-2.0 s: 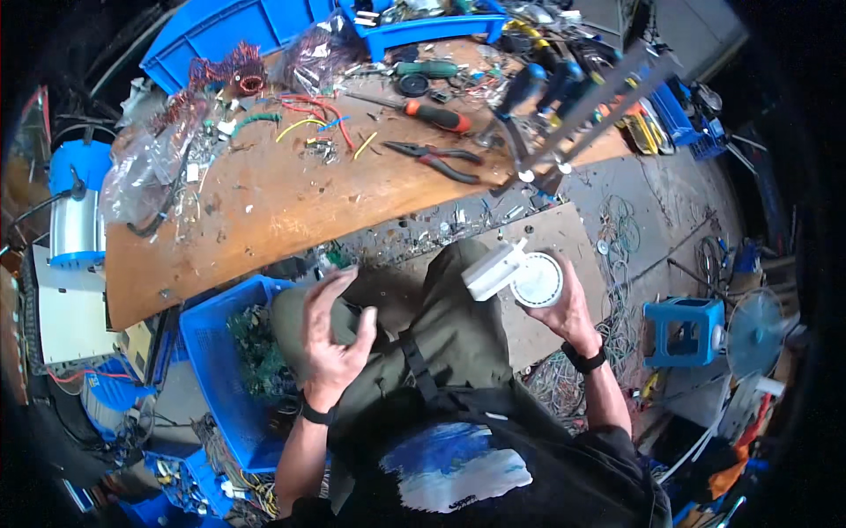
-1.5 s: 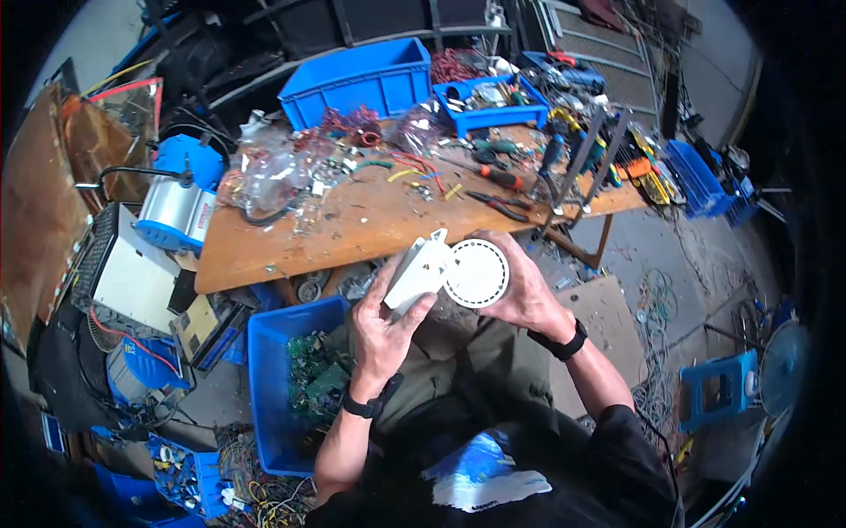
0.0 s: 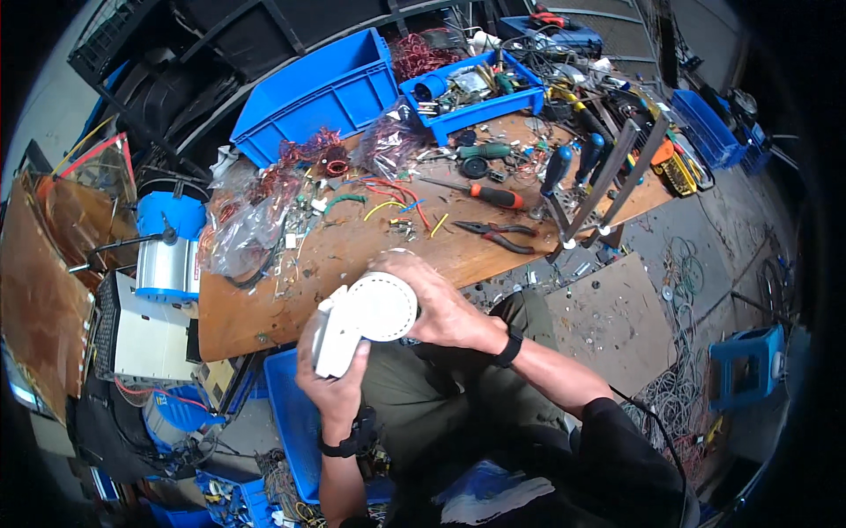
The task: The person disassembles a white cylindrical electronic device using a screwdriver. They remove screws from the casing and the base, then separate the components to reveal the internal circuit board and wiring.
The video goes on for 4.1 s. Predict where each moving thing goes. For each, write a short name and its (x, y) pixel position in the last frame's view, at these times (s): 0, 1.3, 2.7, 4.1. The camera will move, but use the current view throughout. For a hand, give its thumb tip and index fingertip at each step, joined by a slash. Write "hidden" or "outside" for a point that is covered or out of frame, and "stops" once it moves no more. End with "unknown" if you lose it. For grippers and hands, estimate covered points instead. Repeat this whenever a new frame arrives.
white cylindrical track light with adapter base: (369, 314) (290, 296) (333, 296) (384, 298)
green-handled screwdriver: (473, 150) (473, 150) (480, 142) (443, 286)
left hand: (366, 343)/(322, 310) (309, 292)/(265, 279) (376, 294)/(332, 273) (358, 335)/(333, 312)
right hand: (390, 328)/(378, 265) (465, 280)/(469, 259) (501, 147)/(503, 135) (408, 331)/(424, 314)

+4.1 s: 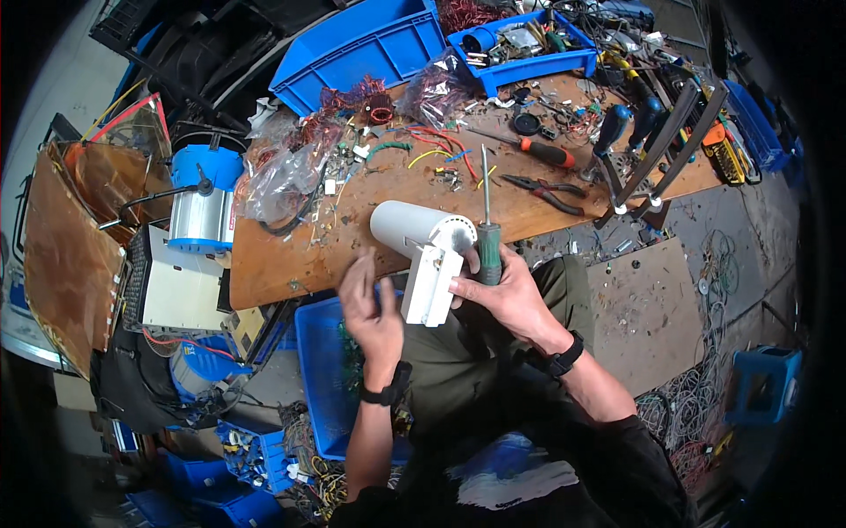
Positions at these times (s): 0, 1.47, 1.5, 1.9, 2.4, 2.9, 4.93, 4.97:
white cylindrical track light with adapter base: (426, 244) (369, 258) (368, 258) (379, 254) (447, 238) (458, 245) (456, 255) (454, 257)
green-handled screwdriver: (489, 235) (389, 262) (389, 262) (415, 255) (527, 241) (550, 251) (549, 277) (551, 276)
left hand: (395, 283)/(370, 257) (353, 307)/(329, 284) (352, 306)/(328, 283) (366, 310)/(336, 282) (465, 289)/(462, 268) (506, 305)/(487, 282) (511, 321)/(494, 297) (509, 320)/(493, 296)
right hand: (449, 281)/(467, 265) (362, 312)/(373, 273) (363, 313)/(372, 274) (382, 309)/(395, 275) (497, 284)/(509, 264) (525, 281)/(538, 270) (524, 305)/(536, 295) (523, 305)/(536, 296)

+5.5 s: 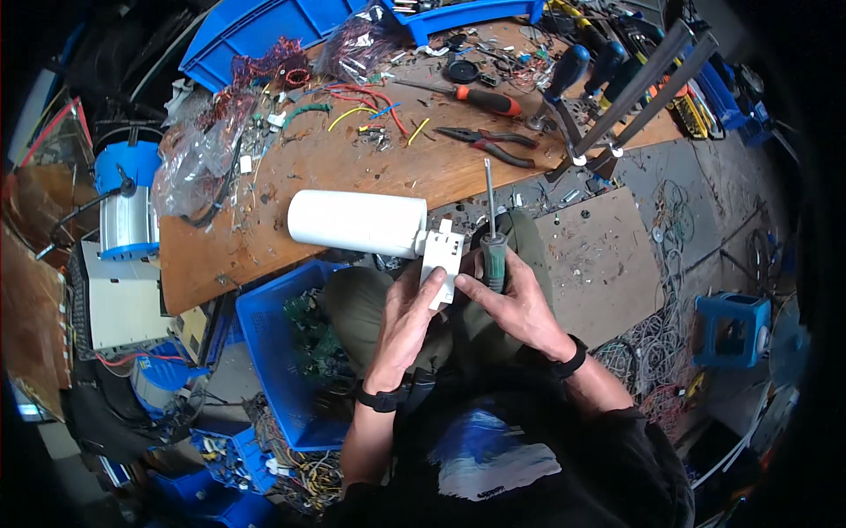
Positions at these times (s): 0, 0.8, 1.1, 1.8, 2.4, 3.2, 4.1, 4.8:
white cylindrical track light with adapter base: (374, 228) (333, 225) (319, 226) (296, 237) (291, 241) (290, 244) (287, 244) (297, 237)
green-handled screwdriver: (493, 243) (508, 224) (427, 213) (294, 273) (266, 320) (232, 338) (228, 327) (222, 346)
left hand: (435, 270)/(444, 258) (312, 261)/(369, 233) (299, 254)/(353, 227) (291, 256)/(334, 234) (285, 254)/(337, 232) (286, 255)/(333, 229) (284, 258)/(331, 230) (309, 253)/(351, 222)
right hand: (461, 279)/(478, 268) (545, 254)/(576, 209) (466, 243)/(533, 113) (353, 292)/(318, 194) (315, 339)/(249, 282) (304, 361)/(204, 329) (320, 338)/(166, 305) (310, 356)/(163, 355)

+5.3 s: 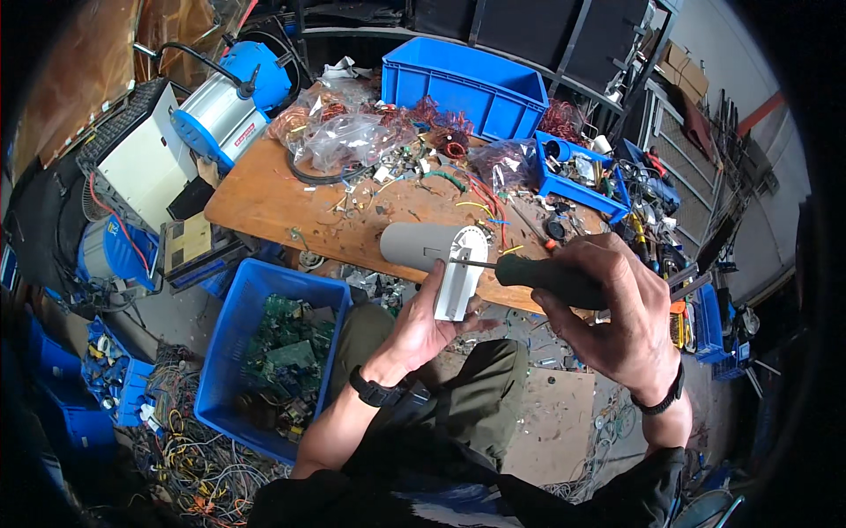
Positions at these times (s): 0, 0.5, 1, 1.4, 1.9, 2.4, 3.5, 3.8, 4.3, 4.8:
white cylindrical track light with adapter base: (438, 255) (434, 254) (433, 252) (432, 251) (430, 251) (430, 253) (431, 247) (421, 246) stops
green-handled screwdriver: (522, 272) (526, 257) (529, 244) (526, 246) (521, 255) (516, 266) (505, 256) (481, 252) (466, 244) (455, 243)
left hand: (428, 264)/(471, 271) (426, 261)/(470, 269) (419, 260)/(468, 268) (415, 258)/(466, 267) (414, 259)/(463, 267) (412, 256)/(459, 266) (412, 257)/(462, 267) (400, 254)/(447, 259) (396, 251)/(440, 257) (398, 250)/(444, 252)
right hand: (543, 295)/(563, 251) (542, 267)/(580, 229) (548, 237)/(581, 211) (550, 247)/(579, 216) (546, 262)/(579, 234) (536, 275)/(569, 244) (519, 279)/(552, 243) (495, 282)/(532, 238) (493, 280)/(503, 217) (487, 270)/(478, 209)

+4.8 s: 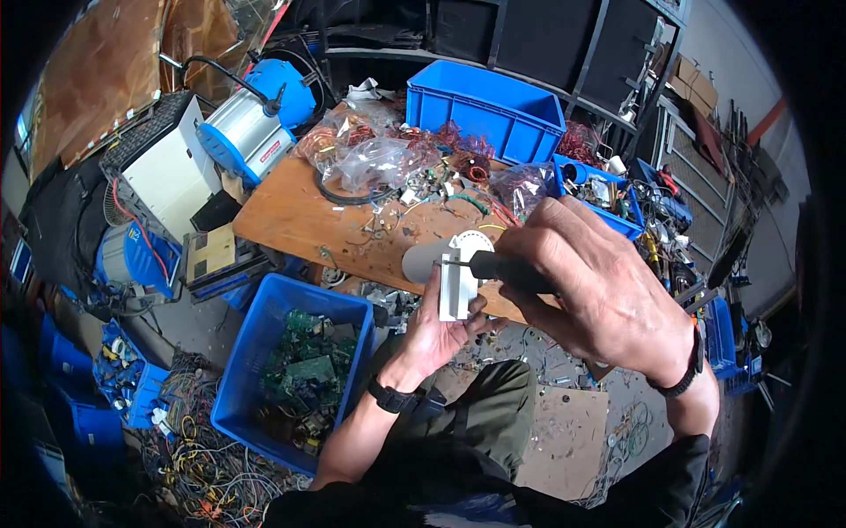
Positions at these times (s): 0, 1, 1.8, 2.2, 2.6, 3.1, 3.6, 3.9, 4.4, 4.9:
green-handled screwdriver: (492, 265) (499, 257) (509, 252) (515, 232) (519, 240) (516, 247) (519, 245) (518, 252) (519, 254) (549, 250)
right hand: (518, 290)/(514, 236) (522, 276)/(509, 221) (520, 271)/(510, 205) (528, 236)/(531, 172) (535, 243)/(526, 175) (537, 266)/(527, 196) (538, 261)/(529, 189) (536, 258)/(534, 197) (545, 279)/(542, 223) (576, 269)/(591, 225)

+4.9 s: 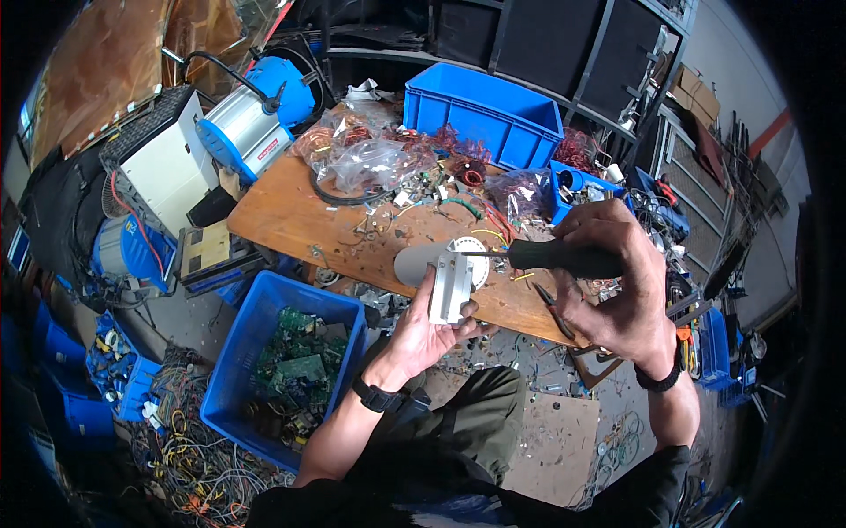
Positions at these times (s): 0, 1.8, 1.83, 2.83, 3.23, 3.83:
green-handled screwdriver: (533, 255) (542, 288) (545, 283) (566, 268) (547, 271) (541, 270)
left hand: (425, 270)/(474, 283) (410, 277)/(459, 289) (409, 277)/(459, 288) (406, 271)/(457, 281) (410, 271)/(461, 280) (416, 271)/(462, 277)
right hand: (561, 275)/(575, 230) (531, 294)/(536, 281) (532, 290)/(537, 277) (599, 249)/(631, 235) (571, 254)/(603, 236) (548, 258)/(582, 236)

